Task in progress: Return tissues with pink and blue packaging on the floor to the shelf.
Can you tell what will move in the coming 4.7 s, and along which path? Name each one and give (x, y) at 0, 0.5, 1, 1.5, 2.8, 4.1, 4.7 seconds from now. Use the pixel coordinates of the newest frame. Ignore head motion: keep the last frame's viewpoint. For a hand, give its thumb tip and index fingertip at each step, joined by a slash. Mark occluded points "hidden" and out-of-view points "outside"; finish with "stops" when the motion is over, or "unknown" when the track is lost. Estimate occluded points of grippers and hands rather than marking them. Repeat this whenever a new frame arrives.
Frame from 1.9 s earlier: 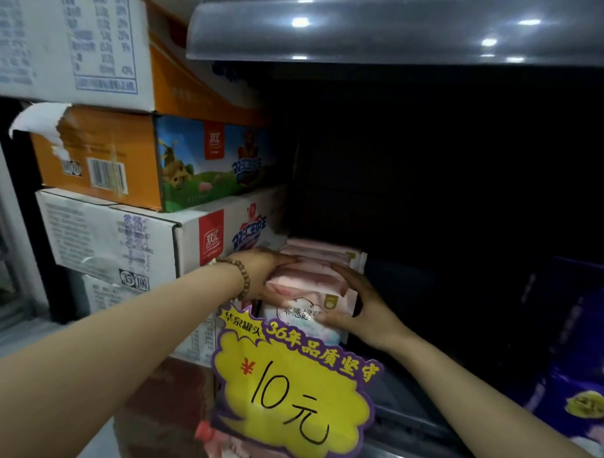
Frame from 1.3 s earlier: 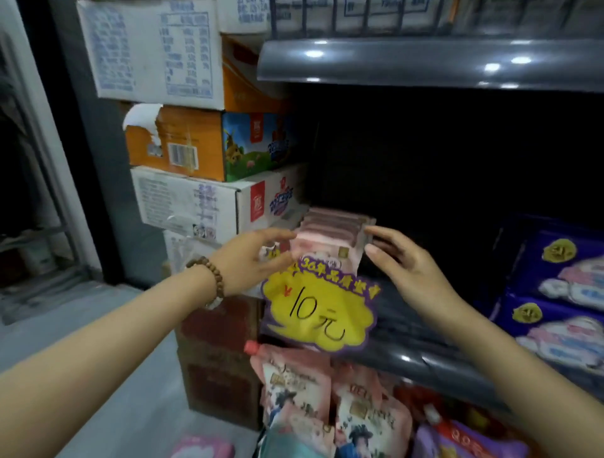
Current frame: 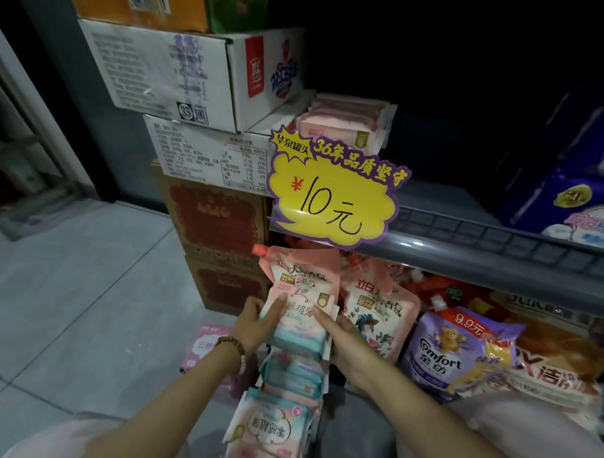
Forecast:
pink and blue tissue pack: (300, 319) (406, 195) (386, 98) (332, 159) (343, 138) stops
yellow price sign: (335, 194) (324, 180) (335, 215) (338, 213) (335, 195) stops
bunch of pink and blue tissue packs: hidden hidden hidden hidden (280, 425) (302, 390) outside
left hand: (287, 292)/(269, 311) (327, 117)/(332, 99) (324, 194)/(332, 173) (323, 194)/(332, 160) (262, 387)/(259, 383) (287, 381)/(274, 377) outside
right hand: (308, 310)/(309, 312) (449, 195)/(428, 179) (410, 94)/(412, 83) (352, 138)/(368, 147) (314, 375)/(326, 387) (303, 416)/(292, 400) outside

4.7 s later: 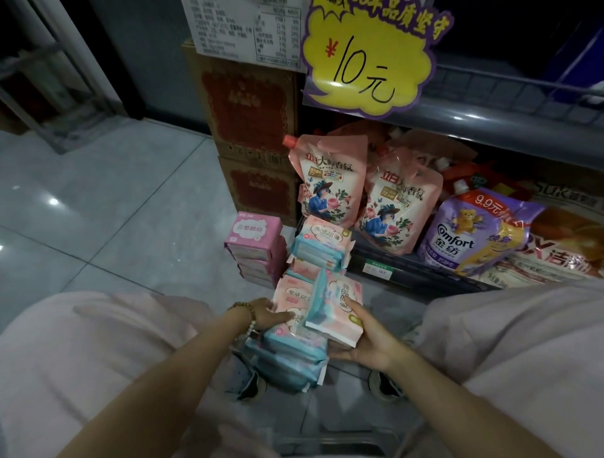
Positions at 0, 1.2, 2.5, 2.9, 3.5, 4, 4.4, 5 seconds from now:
bunch of pink and blue tissue packs: (332, 307) (307, 345) (461, 31) (458, 39) outside outside outside outside
left hand: (305, 310)/(277, 314) (307, 323)/(283, 336) outside unknown
right hand: (338, 302)/(324, 311) (315, 332)/(310, 348) (469, 44)/outside (454, 40)/outside outside outside outside (372, 122)/(370, 73)

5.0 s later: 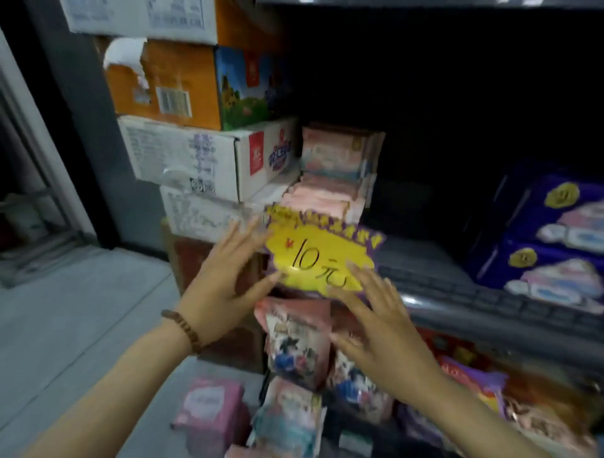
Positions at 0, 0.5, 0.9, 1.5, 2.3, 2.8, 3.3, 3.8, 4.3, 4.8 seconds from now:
bunch of pink and blue tissue packs: (288, 415) (288, 415) (288, 415) (296, 417) (350, 286) (329, 158) (320, 179) (325, 157) stops
left hand: (284, 279)/(277, 228) (285, 367)/(276, 326) (266, 430)/(251, 421) (287, 402)/(284, 436) (335, 294)/(328, 254) (326, 144)/(323, 138) (315, 161)/(298, 154) (299, 263)/(282, 228) outside/(233, 452) outside
right hand: (326, 336)/(321, 283) (306, 387)/(309, 344) (303, 425)/(318, 436) (301, 418)/(288, 435) (351, 335)/(403, 261) (326, 167)/(370, 125) (321, 187)/(355, 152) (321, 274)/(342, 220) outside outside

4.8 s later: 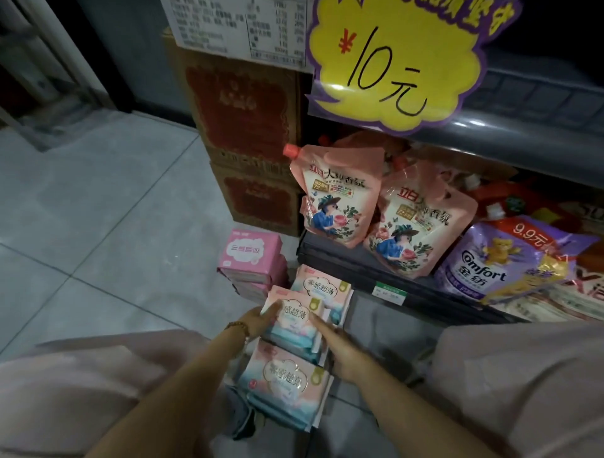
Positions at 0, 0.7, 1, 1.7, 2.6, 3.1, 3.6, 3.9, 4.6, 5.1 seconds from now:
pink and blue tissue pack: (300, 348) (338, 341) (354, 258) outside outside outside outside outside outside outside
pink and blue tissue pack: (293, 319) (339, 305) (405, 232) outside outside outside outside (516, 9) outside outside
left hand: (282, 299)/(279, 318) (338, 285)/(315, 281) (399, 210)/(375, 177) outside outside outside outside outside outside outside
right hand: (302, 318)/(310, 333) (340, 313)/(327, 317) (401, 251)/(407, 218) outside outside outside outside outside (506, 5)/outside outside

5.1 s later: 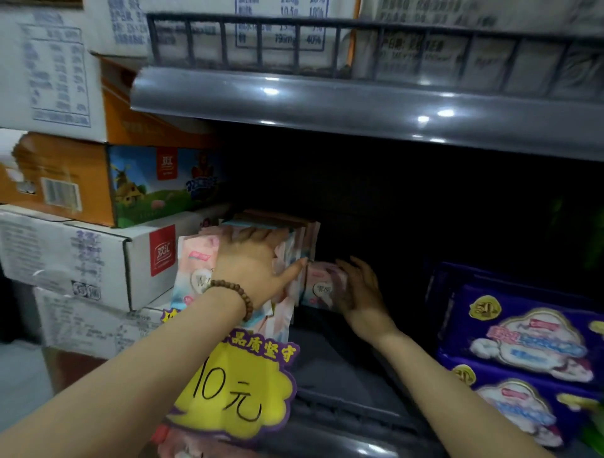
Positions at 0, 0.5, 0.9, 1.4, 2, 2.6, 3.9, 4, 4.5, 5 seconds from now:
pink and blue tissue pack: (323, 286) (337, 277) stops
bunch of pink and blue tissue packs: hidden outside outside outside outside outside outside (365, 390) (347, 345) (333, 326)
left hand: (308, 256)/(286, 227) outside outside outside outside outside outside/(297, 332) (336, 415)/(331, 297) (349, 326)/(338, 287) (272, 295)/(246, 259)
right hand: (331, 294)/(336, 261) outside outside outside outside outside outside/(414, 366) (355, 440)/(417, 315) (348, 363)/(365, 306) (336, 342)/(334, 287)

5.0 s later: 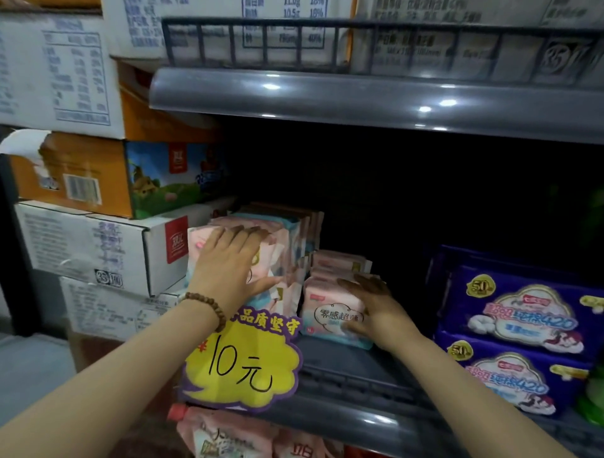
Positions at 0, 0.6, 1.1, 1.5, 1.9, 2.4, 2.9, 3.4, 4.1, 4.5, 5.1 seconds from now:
bunch of pink and blue tissue packs: (338, 310) (327, 297) (332, 293) stops
large pink and blue tissue pack: outside outside outside outside outside outside (339, 389) (344, 315) (336, 324) (350, 262) (341, 241)
left hand: (281, 279)/(254, 247) (281, 266)/(262, 227) outside/(220, 446) outside unknown
right hand: (341, 323)/(338, 273) (328, 301)/(330, 263) outside outside outside outside (367, 387)/(378, 350) (356, 315)/(373, 292) (351, 323)/(375, 293) (373, 265)/(383, 244) (361, 238)/(369, 243)

